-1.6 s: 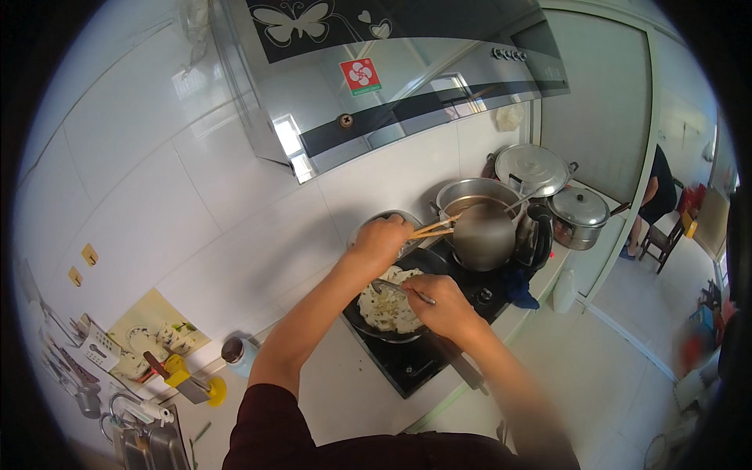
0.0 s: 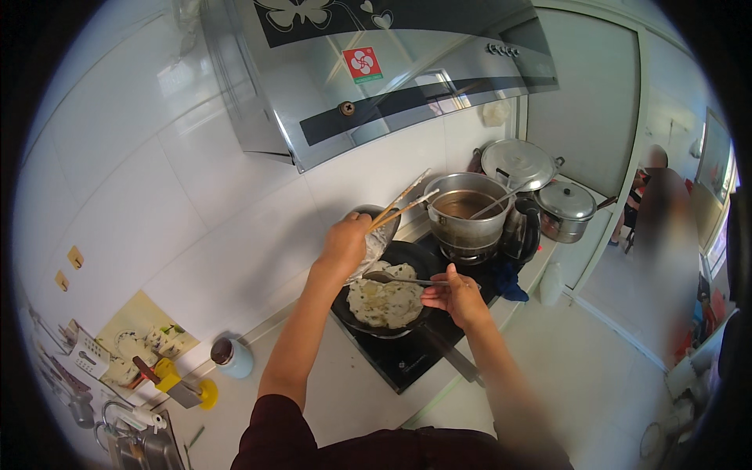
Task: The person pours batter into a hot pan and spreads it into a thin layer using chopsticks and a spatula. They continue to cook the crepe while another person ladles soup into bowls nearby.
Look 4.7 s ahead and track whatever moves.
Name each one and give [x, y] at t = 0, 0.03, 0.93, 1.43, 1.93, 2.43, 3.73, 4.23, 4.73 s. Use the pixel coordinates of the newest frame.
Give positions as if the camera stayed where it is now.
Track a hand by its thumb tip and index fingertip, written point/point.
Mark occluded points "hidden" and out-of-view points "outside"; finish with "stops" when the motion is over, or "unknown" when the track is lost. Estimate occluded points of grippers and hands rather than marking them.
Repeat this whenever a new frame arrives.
metal mixing bowl: [370, 237] [371, 237] [365, 242] [327, 301] [284, 401] [268, 406] stops
pair of wooden chopsticks: [395, 208] [394, 208] [357, 197] [272, 277] [242, 413] [244, 426] [293, 436] [294, 431] [309, 406]
metal spatula: [407, 281] [406, 281] [399, 297] [429, 286] [433, 303] [441, 294] [388, 300] [367, 295] [418, 300]
left hand: [358, 231]/[363, 229] [358, 230]/[363, 229] [337, 227]/[338, 222] [287, 313]/[282, 298] [262, 421]/[256, 422] [254, 429]/[256, 436] [286, 459]/[288, 457] [288, 448]/[290, 449] [295, 433]/[297, 434]
right hand: [453, 263]/[433, 280] [452, 264]/[432, 281] [432, 286]/[419, 298] [462, 284]/[452, 288] [474, 292]/[466, 298] [481, 272]/[474, 280] [390, 278]/[400, 283] [379, 280]/[384, 283] [440, 303]/[439, 299]

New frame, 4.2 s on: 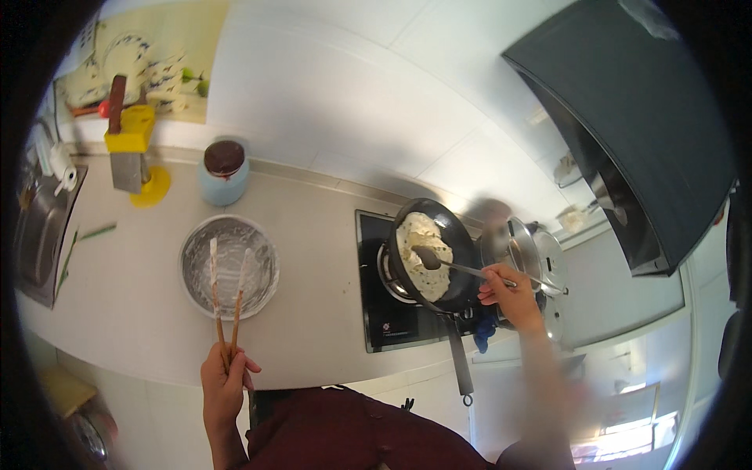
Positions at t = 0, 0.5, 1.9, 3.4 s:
pair of wooden chopsticks: [227, 311] [267, 297] [306, 317] [194, 277]
metal spatula: [461, 268] [466, 299] [470, 283] [458, 284]
left hand: [240, 353]/[242, 355] [270, 343]/[271, 346] [336, 385]/[336, 381] [243, 414]/[240, 414]
right hand: [489, 273]/[483, 275] [482, 320]/[480, 314] [483, 296]/[481, 287] [476, 302]/[474, 293]

